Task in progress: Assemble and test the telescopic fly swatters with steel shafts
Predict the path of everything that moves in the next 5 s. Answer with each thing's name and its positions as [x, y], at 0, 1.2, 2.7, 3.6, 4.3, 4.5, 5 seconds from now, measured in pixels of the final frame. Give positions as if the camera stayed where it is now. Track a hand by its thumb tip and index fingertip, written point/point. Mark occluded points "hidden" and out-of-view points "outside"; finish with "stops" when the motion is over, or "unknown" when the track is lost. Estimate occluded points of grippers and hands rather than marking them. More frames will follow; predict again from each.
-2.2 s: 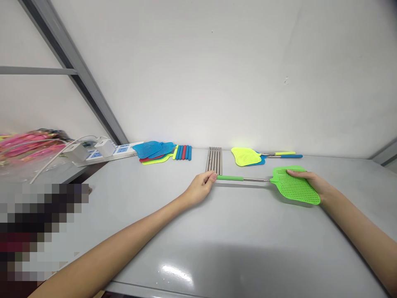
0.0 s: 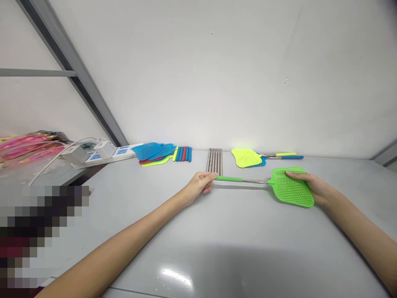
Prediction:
green fly swatter with steel shaft: [270, 182] [272, 185] [256, 200] [260, 204] [259, 198] [257, 201] [256, 206]
left hand: [217, 174]/[206, 184] [224, 183]/[218, 195] [228, 206]/[217, 215] [231, 212]/[223, 225] [226, 207]/[220, 221] [226, 207]/[219, 222] [228, 210]/[218, 228]
right hand: [285, 176]/[279, 174] [286, 177]/[280, 175] [271, 189]/[265, 188] [273, 192]/[266, 190] [272, 188]/[263, 187] [271, 191]/[262, 190] [269, 195]/[262, 193]

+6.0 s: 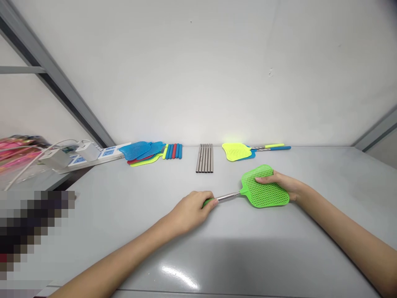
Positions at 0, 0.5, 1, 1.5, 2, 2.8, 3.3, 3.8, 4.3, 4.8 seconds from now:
green fly swatter with steel shaft: [242, 192] [240, 189] [243, 188] [241, 188] [236, 192] [230, 188] [237, 196] [227, 190] [199, 203] [200, 192]
left hand: [218, 201]/[214, 210] [211, 195]/[204, 203] [212, 195]/[205, 203] [209, 195]/[202, 202] [216, 198]/[209, 205] [221, 206]/[215, 218] [235, 220]/[222, 233] [238, 227]/[235, 237] [227, 201]/[239, 209] [207, 181]/[224, 181]
right hand: [257, 180]/[249, 180] [257, 179]/[248, 176] [260, 178]/[251, 176] [256, 180]/[249, 178] [253, 180]/[243, 179] [264, 160]/[248, 168] [249, 180]/[238, 179] [252, 175]/[239, 172] [243, 195]/[231, 203] [244, 199]/[251, 217]

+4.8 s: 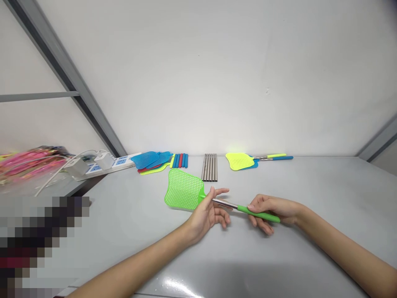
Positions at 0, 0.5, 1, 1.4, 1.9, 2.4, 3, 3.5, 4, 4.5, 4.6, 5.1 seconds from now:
green fly swatter with steel shaft: [206, 199] [205, 199] [206, 194] [202, 191] [217, 196] [232, 196] [234, 200] [236, 199] [238, 199] [238, 198] [238, 198] [236, 192]
left hand: [213, 188]/[228, 189] [206, 188]/[218, 181] [206, 189]/[214, 195] [203, 187]/[208, 197] [218, 192]/[224, 209] [232, 189]/[240, 211] [238, 197]/[243, 207] [240, 196]/[246, 205] [241, 196]/[248, 208] [241, 196]/[251, 209] [242, 195]/[249, 211] [226, 188]/[234, 204]
right hand: [248, 207]/[255, 225] [246, 201]/[252, 223] [250, 196]/[239, 202] [264, 174]/[247, 180] [242, 196]/[236, 198] [240, 192]/[243, 206] [239, 196]/[246, 210] [241, 197]/[250, 207] [243, 199]/[253, 207] [246, 199]/[256, 207] [245, 198]/[256, 207] [244, 192]/[246, 203]

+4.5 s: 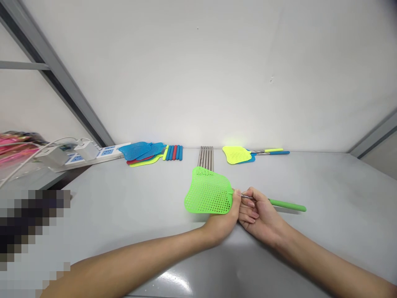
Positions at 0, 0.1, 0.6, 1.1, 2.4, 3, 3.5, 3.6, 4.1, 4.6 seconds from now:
green fly swatter with steel shaft: [236, 194] [235, 193] [234, 187] [235, 189] [230, 190] stops
left hand: [240, 191]/[249, 205] [240, 190]/[247, 207] [223, 183]/[232, 199] [230, 185]/[229, 204] [234, 188]/[236, 207] [235, 188]/[235, 208] [234, 188]/[235, 207] stops
right hand: [244, 194]/[254, 203] [243, 194]/[254, 203] [242, 187]/[244, 199] [242, 187]/[243, 202] [238, 190]/[241, 206] [238, 191]/[241, 207] [239, 188]/[239, 206] stops

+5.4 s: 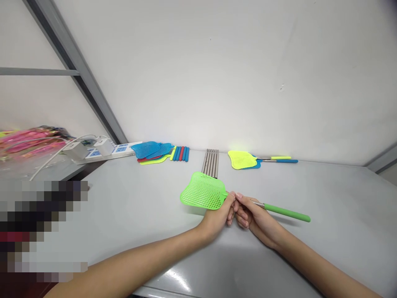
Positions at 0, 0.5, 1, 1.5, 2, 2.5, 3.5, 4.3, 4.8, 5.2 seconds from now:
left hand: [233, 193]/[233, 216] [234, 193]/[234, 216] [234, 193]/[234, 216] [238, 194]/[240, 220] [238, 194]/[243, 214] [237, 193]/[239, 215] stops
right hand: [240, 194]/[238, 211] [241, 194]/[238, 211] [240, 195]/[239, 210] [242, 198]/[249, 216] [243, 197]/[248, 214] stops

